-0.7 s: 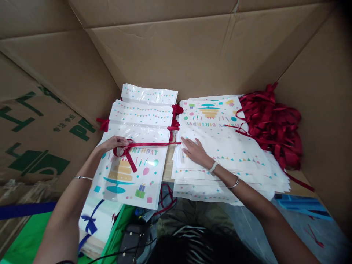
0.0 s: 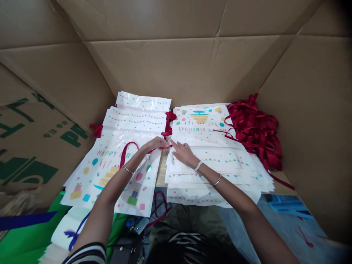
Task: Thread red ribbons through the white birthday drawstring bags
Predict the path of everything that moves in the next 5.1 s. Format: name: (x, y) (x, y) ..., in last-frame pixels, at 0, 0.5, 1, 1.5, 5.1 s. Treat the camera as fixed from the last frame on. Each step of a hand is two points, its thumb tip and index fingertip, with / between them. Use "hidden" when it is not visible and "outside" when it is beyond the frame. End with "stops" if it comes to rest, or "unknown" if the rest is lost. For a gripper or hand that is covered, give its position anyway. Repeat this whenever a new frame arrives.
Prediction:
white birthday drawstring bag: (202, 134) (202, 134) (202, 134) (202, 134) (209, 138)
red satin ribbon: (135, 144) (136, 146) (146, 143) (135, 149) (150, 154)
left hand: (168, 146)/(166, 148) (162, 147)/(160, 149) (143, 143)/(144, 144) (164, 142)/(161, 145) (218, 159)/(215, 152)
right hand: (174, 151)/(171, 140) (178, 152)/(178, 144) (178, 153)/(177, 144) (178, 153)/(177, 144) (273, 140)/(264, 134)

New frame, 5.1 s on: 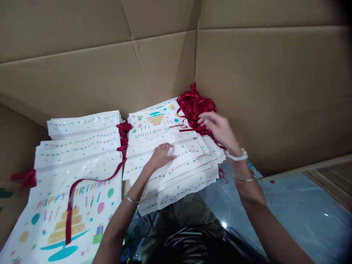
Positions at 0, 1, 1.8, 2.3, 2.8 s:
white birthday drawstring bag: (159, 138) (158, 139) (145, 126) (72, 58) (158, 177)
red satin ribbon: (92, 181) (92, 181) (103, 167) hidden hidden
left hand: (175, 154)/(173, 148) (166, 159)/(169, 156) (109, 144)/(104, 145) unknown
right hand: (203, 122)/(196, 119) (193, 147)/(190, 147) (176, 118)/(181, 120) outside (176, 128)/(181, 128)

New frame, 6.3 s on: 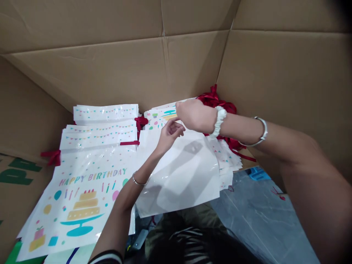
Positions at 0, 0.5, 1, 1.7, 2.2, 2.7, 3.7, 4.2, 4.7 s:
white birthday drawstring bag: (176, 169) (176, 169) (176, 169) (176, 167) (174, 163) (158, 152) (140, 157) (142, 155) (143, 156)
red satin ribbon: (212, 136) (205, 140) (200, 137) (195, 139) (197, 141) (181, 140) (196, 146) (194, 148) (191, 151)
left hand: (184, 128)/(181, 121) (181, 126)/(177, 128) (170, 128)/(170, 127) (153, 138)/(150, 139) (140, 142)/(136, 144) (121, 126)/(119, 126) (173, 152)/(173, 144) (136, 127)/(134, 124) (134, 118)/(131, 118)
right hand: (187, 124)/(181, 121) (172, 121)/(173, 120) (176, 130)/(175, 130) (173, 132)/(177, 135) (181, 135)/(186, 137) (173, 143)/(176, 144) (188, 139)/(192, 142) (185, 142)/(189, 145) (184, 144)/(186, 147)

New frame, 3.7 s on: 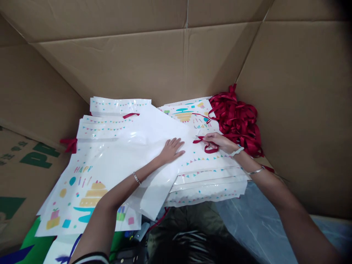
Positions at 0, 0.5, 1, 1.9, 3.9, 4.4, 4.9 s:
white birthday drawstring bag: (151, 154) (153, 151) (153, 152) (156, 151) (153, 147) stops
red satin ribbon: (209, 148) (207, 151) (204, 153) (217, 152) (213, 160) (213, 160) hidden
thin metal threading wire: hidden hidden (257, 164) (268, 160) hidden hidden hidden
left hand: (184, 152)/(184, 144) (148, 122)/(147, 119) (146, 113)/(143, 113) (145, 113)/(142, 112) (193, 146)/(189, 146) unknown
right hand: (202, 140)/(205, 143) (198, 142)/(202, 146) (196, 145)/(198, 148) (207, 143)/(209, 147) (204, 145)/(204, 146) (204, 142)/(202, 143) unknown

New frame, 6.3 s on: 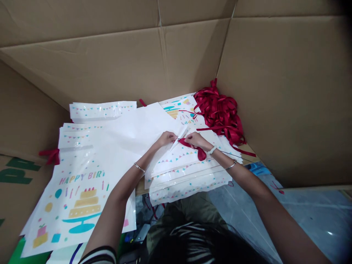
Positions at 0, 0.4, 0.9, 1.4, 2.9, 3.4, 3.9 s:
thin metal threading wire: (223, 151) (226, 154) (231, 158) (235, 159) (235, 145) (237, 144) (238, 142)
right hand: (185, 142)/(186, 144) (188, 142)/(190, 146) (189, 140)/(192, 144) (190, 139)/(192, 141) (180, 132)/(181, 132) unknown

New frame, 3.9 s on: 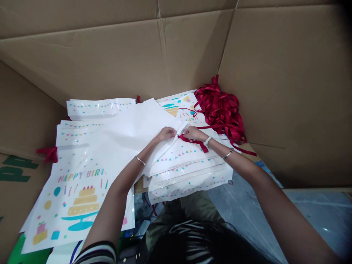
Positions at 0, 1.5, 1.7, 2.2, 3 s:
thin metal threading wire: (239, 142) hidden (225, 148) stops

